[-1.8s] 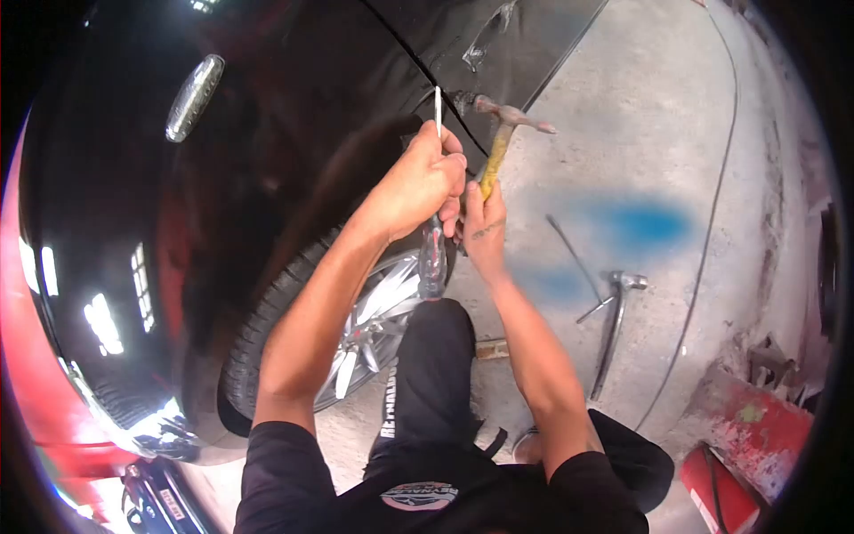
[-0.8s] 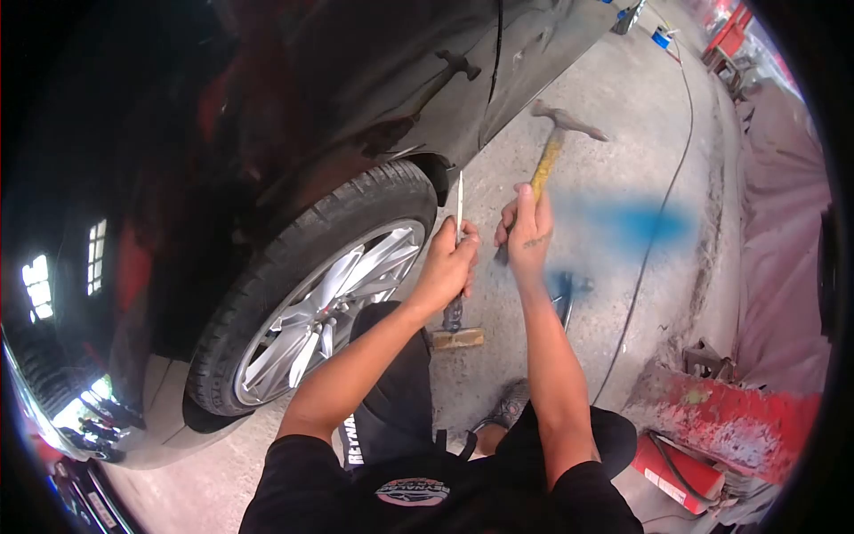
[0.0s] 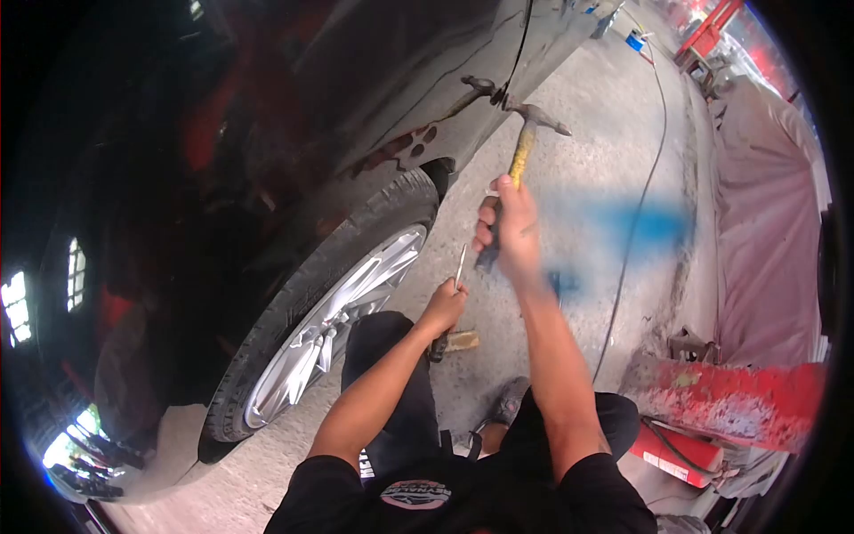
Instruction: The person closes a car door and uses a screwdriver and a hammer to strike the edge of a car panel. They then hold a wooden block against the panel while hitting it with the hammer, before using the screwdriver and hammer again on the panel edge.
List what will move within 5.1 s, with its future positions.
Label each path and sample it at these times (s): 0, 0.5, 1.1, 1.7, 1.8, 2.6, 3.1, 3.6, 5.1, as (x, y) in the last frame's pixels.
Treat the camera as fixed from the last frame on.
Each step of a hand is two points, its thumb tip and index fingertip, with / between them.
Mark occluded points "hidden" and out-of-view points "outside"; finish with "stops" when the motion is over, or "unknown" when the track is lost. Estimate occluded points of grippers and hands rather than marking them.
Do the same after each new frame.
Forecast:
yellow-handled hammer: (520, 158) (522, 157) (512, 163) (498, 152) (515, 155) (502, 263) (491, 265) (498, 287) (498, 287)
large flathead screwdriver with dark handle: (450, 304) (444, 311) (438, 309) (431, 293) (429, 297) (508, 192) (537, 185) (523, 198) (525, 243)
left hand: (466, 293)/(465, 291) (460, 301)/(460, 298) (449, 292)/(448, 297) (444, 278)/(440, 274) (440, 280)/(437, 277) (513, 162)/(517, 169) (527, 150)/(539, 157) (519, 171)/(530, 177) (471, 178)/(467, 129)
right hand: (519, 175)/(503, 185) (501, 182)/(497, 191) (503, 187)/(498, 187) (499, 175)/(499, 174) (500, 174)/(500, 176) (497, 283)/(505, 272) (494, 291)/(500, 275) (530, 263)/(526, 258) (533, 259)/(533, 244)

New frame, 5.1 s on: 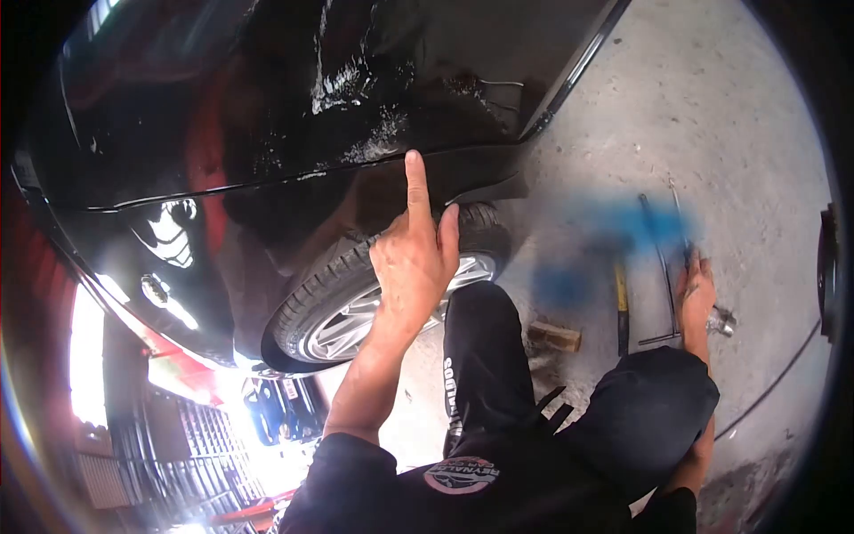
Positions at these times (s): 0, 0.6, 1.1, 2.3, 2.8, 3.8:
large flathead screwdriver with dark handle: (686, 240) (685, 243) (589, 263) (472, 242) (525, 265) (571, 283)
left hand: (452, 216)/(402, 159) (469, 205)/(439, 149) (566, 262)/(573, 236) (486, 234)/(488, 199) (526, 246)/(547, 234) (584, 285)/(591, 262)
right hand: (690, 272)/(697, 246) (688, 272)/(692, 241) (591, 301)/(597, 266) (590, 283)/(597, 270) (691, 344)/(701, 344) (703, 171)/(729, 118)

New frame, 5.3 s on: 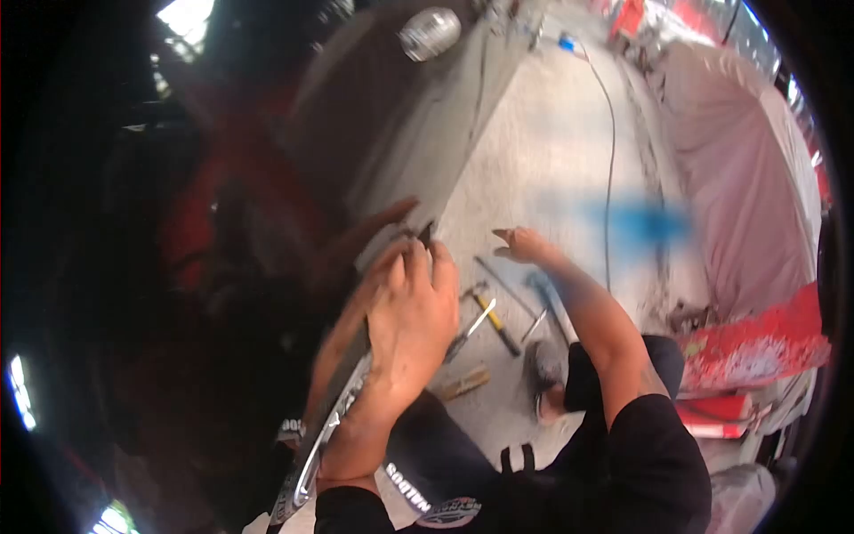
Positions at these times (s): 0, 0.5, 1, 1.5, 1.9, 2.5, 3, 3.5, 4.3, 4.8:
yellow-handled hammer: (491, 316) (491, 316) (491, 316) (491, 316) (491, 316) (491, 316) (492, 320) (546, 249) (570, 125) (554, 123)
large flathead screwdriver with dark handle: (470, 330) (470, 330) (477, 325) (495, 324) stops
left hand: (449, 272)/(434, 248) (452, 268)/(438, 248) (458, 275)/(439, 250) (458, 280)/(439, 250) (460, 274)/(444, 241) (467, 266)/(447, 244) (470, 271)/(447, 245) (482, 279)/(459, 248) (430, 280)/(417, 248) (430, 277)/(419, 240)
right hand: (495, 252)/(495, 230) (514, 331)/(514, 325) (464, 339)/(464, 328) (521, 299)/(527, 282) (515, 307)/(524, 295) (503, 315)/(509, 311) (488, 343)/(501, 335) (537, 274)/(533, 280) (549, 138)/(551, 134) (529, 134)/(536, 133)

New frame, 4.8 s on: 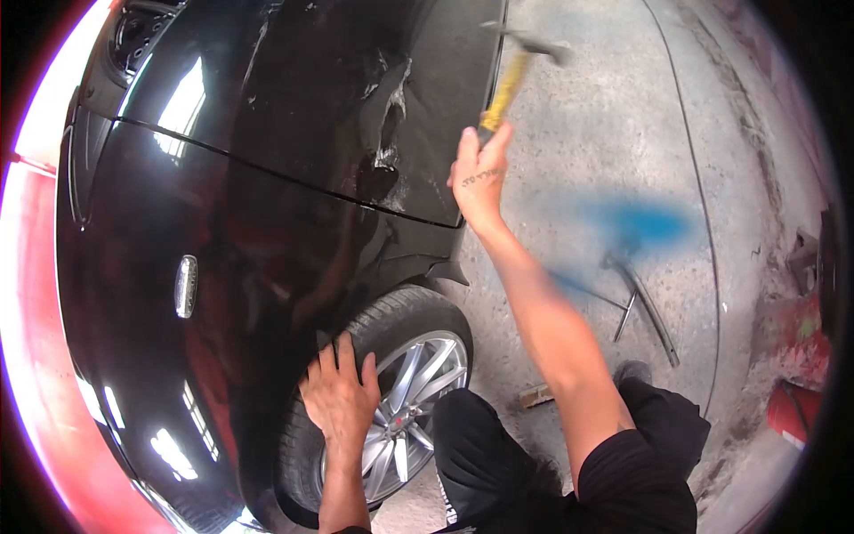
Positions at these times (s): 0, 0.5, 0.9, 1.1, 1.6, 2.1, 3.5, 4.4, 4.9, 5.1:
yellow-handled hammer: (504, 91) (461, 94) (457, 92) (510, 82) (465, 90) (506, 73) (493, 144) (405, 326) (340, 343) (314, 345)
left hand: (367, 359)/(343, 336) (366, 360)/(344, 336) (369, 361)/(345, 338) (369, 362)/(346, 337) (372, 361)/(347, 336) (372, 360)/(347, 336) (366, 364)/(338, 344) (368, 382)/(336, 358) stops
right hand: (462, 136)/(480, 123) (445, 142)/(455, 131) (451, 138)/(465, 128) (464, 129)/(481, 121) (443, 142)/(458, 135) (464, 119)/(482, 113) (504, 171)/(510, 168) (502, 281)/(511, 271) (480, 279)/(493, 253) (469, 280)/(482, 250)

